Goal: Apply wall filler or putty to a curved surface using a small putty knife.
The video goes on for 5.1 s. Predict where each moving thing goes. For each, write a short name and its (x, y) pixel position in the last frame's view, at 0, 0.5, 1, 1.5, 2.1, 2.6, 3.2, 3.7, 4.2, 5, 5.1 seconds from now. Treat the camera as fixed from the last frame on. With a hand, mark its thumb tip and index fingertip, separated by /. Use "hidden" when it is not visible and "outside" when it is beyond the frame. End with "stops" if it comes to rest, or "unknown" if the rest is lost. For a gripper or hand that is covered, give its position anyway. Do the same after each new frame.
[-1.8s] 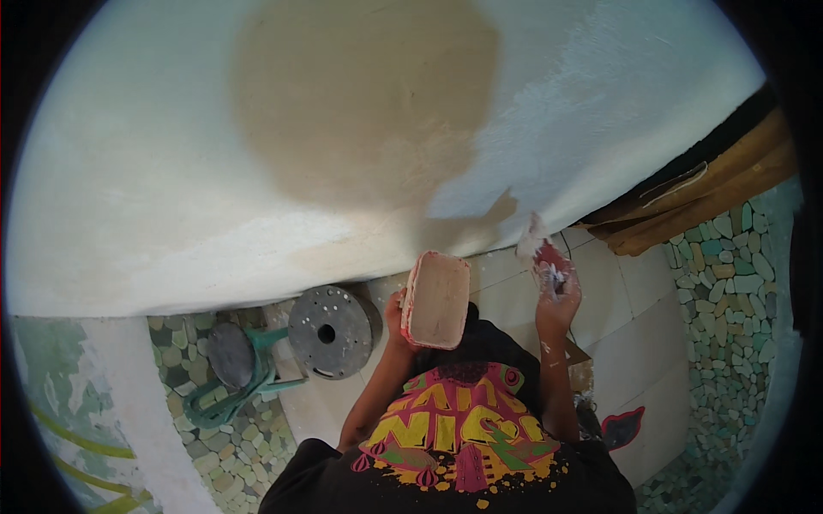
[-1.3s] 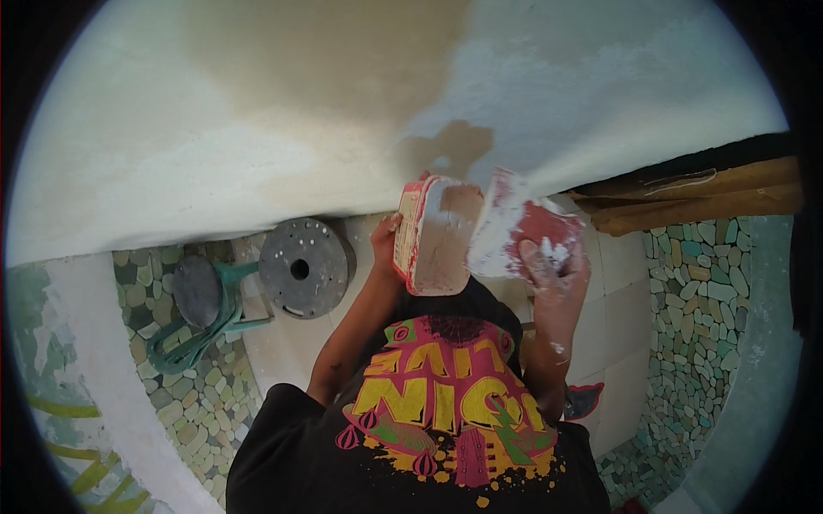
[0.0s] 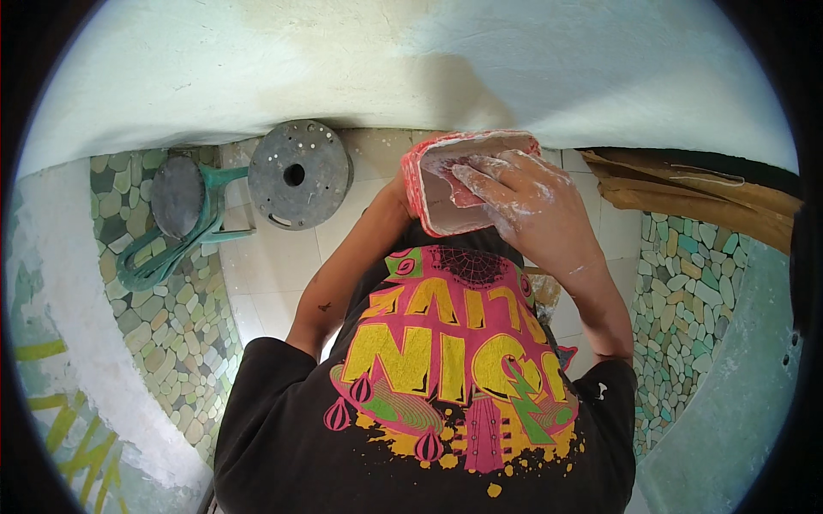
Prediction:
red rectangular putty tub: (465, 184) (464, 187) (468, 178) (474, 171) (480, 159) (455, 139) (487, 124) (508, 133) (508, 132) (521, 134) (514, 132)
red plastic putty knife: (463, 182) (467, 177) (467, 176) (475, 181) (509, 148) (608, 155) (750, 122) hidden hidden hidden hidden
left hand: (455, 146)/(483, 146) (454, 145)/(482, 148) (464, 132)/(489, 146) (459, 127)/(489, 139) (484, 129)/(505, 135) (473, 162)/(470, 138) (501, 150)/(515, 133) (525, 139)/(535, 124) (507, 100)/(539, 109) (521, 105)/(553, 114) (513, 103)/(544, 109)
right hand: (492, 200)/(461, 170) (493, 191)/(466, 165) (491, 197)/(468, 171) (491, 189)/(473, 168) (522, 158)/(510, 136) (620, 163)/(622, 145) (751, 137)/(754, 115) unknown

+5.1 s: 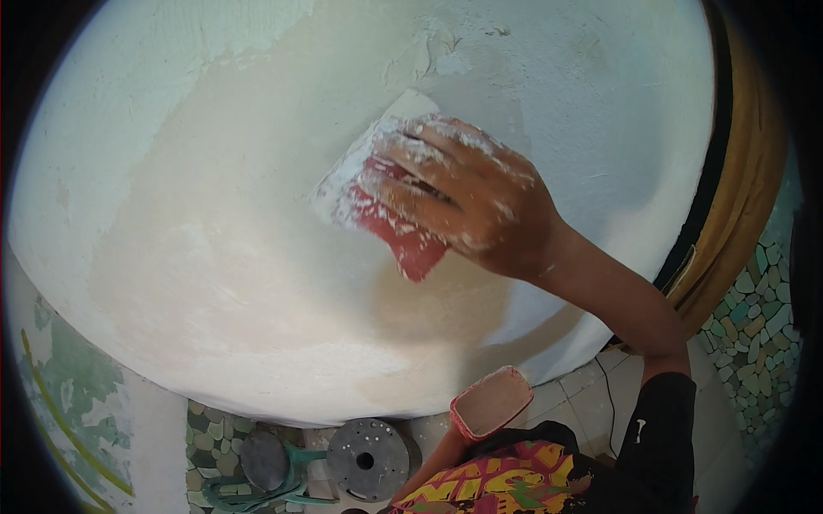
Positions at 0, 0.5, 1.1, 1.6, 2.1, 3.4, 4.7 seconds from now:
red plastic putty knife: (387, 193) (386, 152) (511, 29) (439, 28) (470, 10) (486, 123) (448, 100)
right hand: (406, 191)/(381, 173) (410, 167)/(382, 128) (497, 48)/(492, 5) (464, 16)/(482, 0) (508, 17)/(453, 1) (525, 105)/(469, 100) (474, 102)/(428, 90)

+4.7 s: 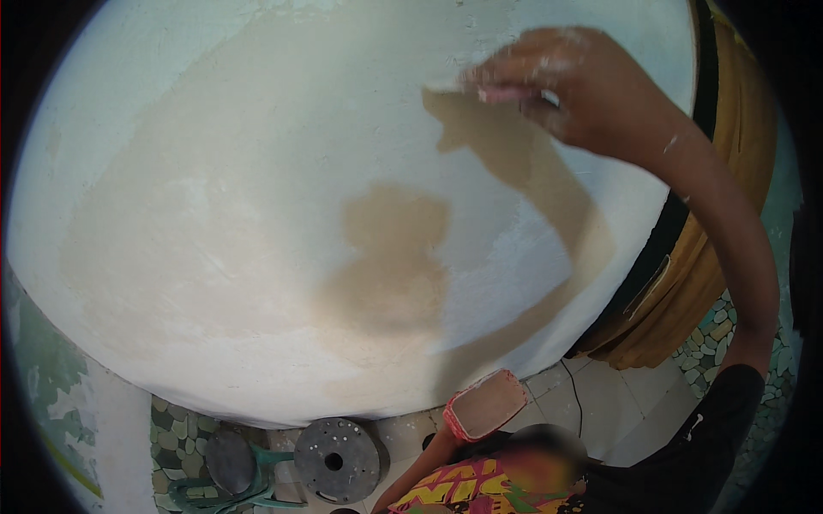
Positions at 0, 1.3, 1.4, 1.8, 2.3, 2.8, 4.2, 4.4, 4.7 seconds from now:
red plastic putty knife: (486, 90) (562, 16) (559, 16) (562, 34) (534, 35) (525, 47) (540, 58) (526, 77) (534, 24)
right hand: (510, 96)/(470, 77) (557, 21)/outside (571, 33)/(556, 3) (566, 45)/(533, 14) (565, 56)/(520, 19) (561, 57)/(521, 32) (584, 75)/(539, 47) (574, 79)/(521, 57) (565, 30)/(518, 3)

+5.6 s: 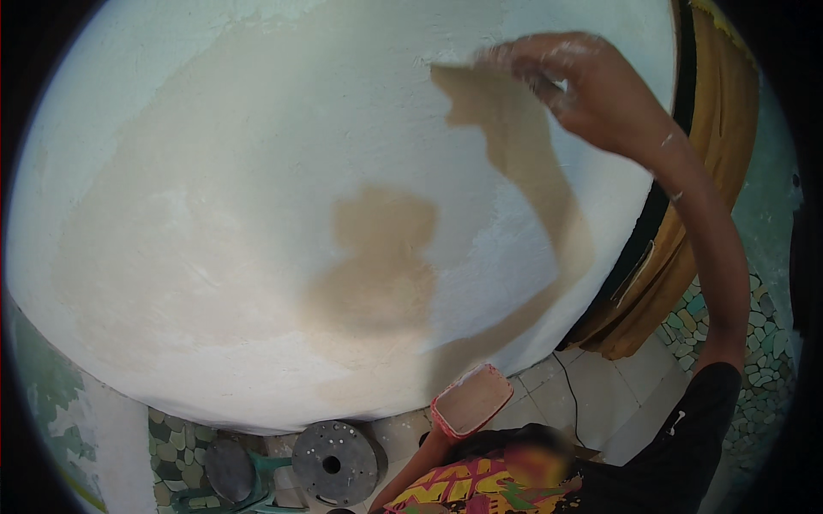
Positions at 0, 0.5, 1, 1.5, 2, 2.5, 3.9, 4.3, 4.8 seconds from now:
red plastic putty knife: (499, 64) (489, 19) (481, 9) (493, 77) (500, 104) (484, 61) (528, 31) (523, 25) (493, 77)
right hand: (530, 78)/(494, 57) (503, 20)/(464, 3) (498, 25)/(457, 4) (528, 85)/(488, 62) (519, 112)/(481, 89) (503, 74)/(461, 46) (530, 41)/(514, 8) (559, 36)/(517, 16) (523, 92)/(483, 68)

